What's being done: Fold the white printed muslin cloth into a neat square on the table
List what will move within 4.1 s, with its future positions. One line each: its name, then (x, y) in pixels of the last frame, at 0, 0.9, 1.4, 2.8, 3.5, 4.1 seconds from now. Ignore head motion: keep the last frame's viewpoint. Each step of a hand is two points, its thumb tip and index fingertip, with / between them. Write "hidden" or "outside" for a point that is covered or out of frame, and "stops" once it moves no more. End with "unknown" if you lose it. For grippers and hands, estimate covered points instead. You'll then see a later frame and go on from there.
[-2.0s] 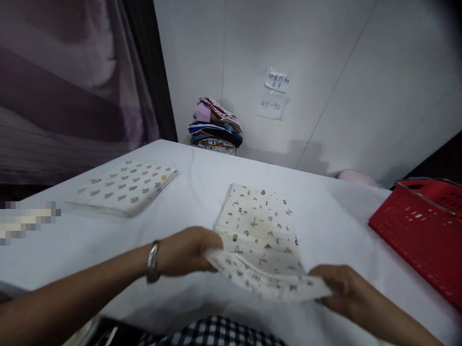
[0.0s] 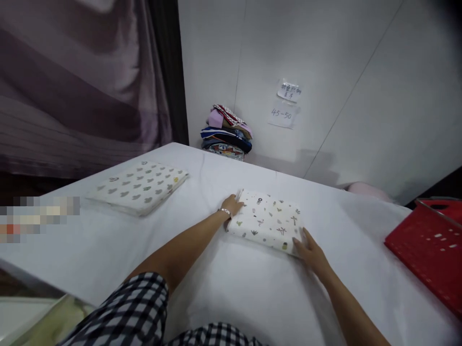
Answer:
white printed muslin cloth: (266, 221) (289, 231) (289, 230) (288, 230) (289, 240) (289, 248)
left hand: (243, 202)/(236, 195) (250, 220)/(247, 222) (252, 220)/(247, 221) (248, 222)/(246, 218) (265, 242)/(258, 240) (267, 246)/(264, 238)
right hand: (294, 238)/(301, 227) (266, 250)/(265, 249) (267, 249)/(265, 253) (273, 267)/(265, 251) (301, 263)/(294, 247) (278, 198)/(276, 196)

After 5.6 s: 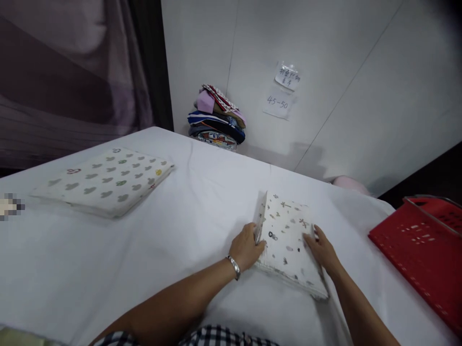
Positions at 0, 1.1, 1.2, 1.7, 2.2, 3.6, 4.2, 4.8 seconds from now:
white printed muslin cloth: (289, 242) (289, 232) (288, 233) (289, 230) stops
left hand: (263, 242)/(256, 228) (248, 217)/(261, 213) (248, 220)/(259, 217) (270, 245)/(271, 238) (275, 241)/(271, 244) (273, 247)/(275, 246) stops
right hand: (304, 233)/(312, 224) (290, 281)/(287, 259) (302, 280)/(295, 260) (310, 260)/(302, 252) (305, 259)/(299, 250) (306, 262)/(299, 255) (302, 257)/(297, 251) (303, 263)/(298, 257)

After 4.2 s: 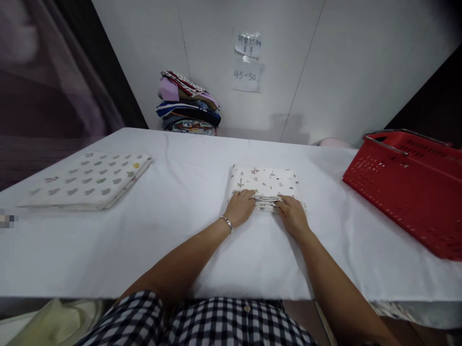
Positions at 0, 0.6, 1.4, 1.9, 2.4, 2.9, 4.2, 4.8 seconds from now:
right hand: (278, 206)/(274, 203) (278, 209)/(274, 207) (281, 205)/(275, 200) (280, 208)/(272, 203) (283, 211)/(275, 201) (278, 208)/(270, 198) (311, 215)/(308, 207) (304, 206)/(307, 212)

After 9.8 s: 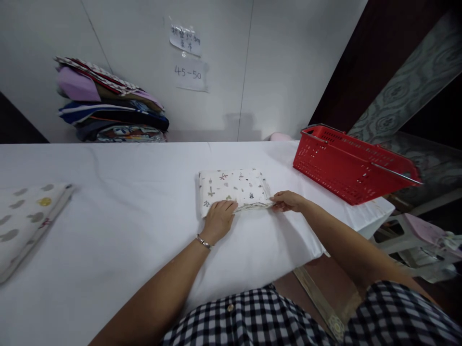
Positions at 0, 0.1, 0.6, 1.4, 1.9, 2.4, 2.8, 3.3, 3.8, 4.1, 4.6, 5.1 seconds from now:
left hand: (231, 215)/(240, 206) (231, 215)/(239, 206) (232, 215)/(240, 206) (215, 216)/(219, 208) (205, 220)/(205, 213) (198, 214)/(199, 211) (205, 218)/(203, 219) (207, 219)/(203, 217) (207, 212)/(202, 211) (205, 215)/(198, 208) (210, 183)/(199, 184) (209, 181)/(196, 175)
right hand: (268, 200)/(273, 200) (268, 200)/(273, 200) (269, 199)/(275, 198) (265, 202)/(264, 203) (218, 219)/(211, 214) (213, 215)/(209, 207) (212, 215)/(207, 210) (212, 215)/(207, 212) (217, 220)/(208, 213) (252, 187)/(249, 186) (251, 172)/(256, 175) (250, 170)/(254, 173)

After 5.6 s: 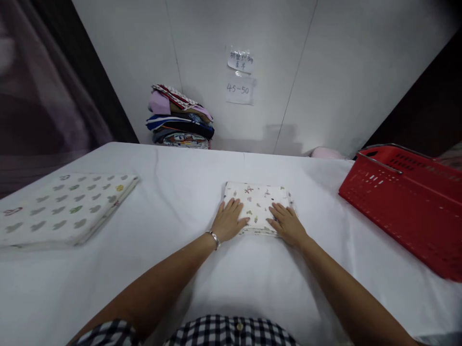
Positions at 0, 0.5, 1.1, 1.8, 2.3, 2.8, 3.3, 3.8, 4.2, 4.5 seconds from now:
white printed muslin cloth: (258, 207) (258, 208) (257, 212) (249, 205) stops
left hand: (247, 220)/(245, 206) (248, 235)/(252, 219) (225, 213)/(238, 204) (212, 209)/(226, 205) (233, 226)/(236, 222) (236, 225)/(237, 226) stops
right hand: (269, 222)/(268, 210) (274, 236)/(273, 218) (274, 237)/(270, 222) (283, 239)/(277, 229) (267, 233)/(262, 231) (265, 230)/(262, 231) (267, 234)/(261, 230) (268, 233)/(262, 230) (266, 235)/(260, 229) (268, 231)/(263, 228)

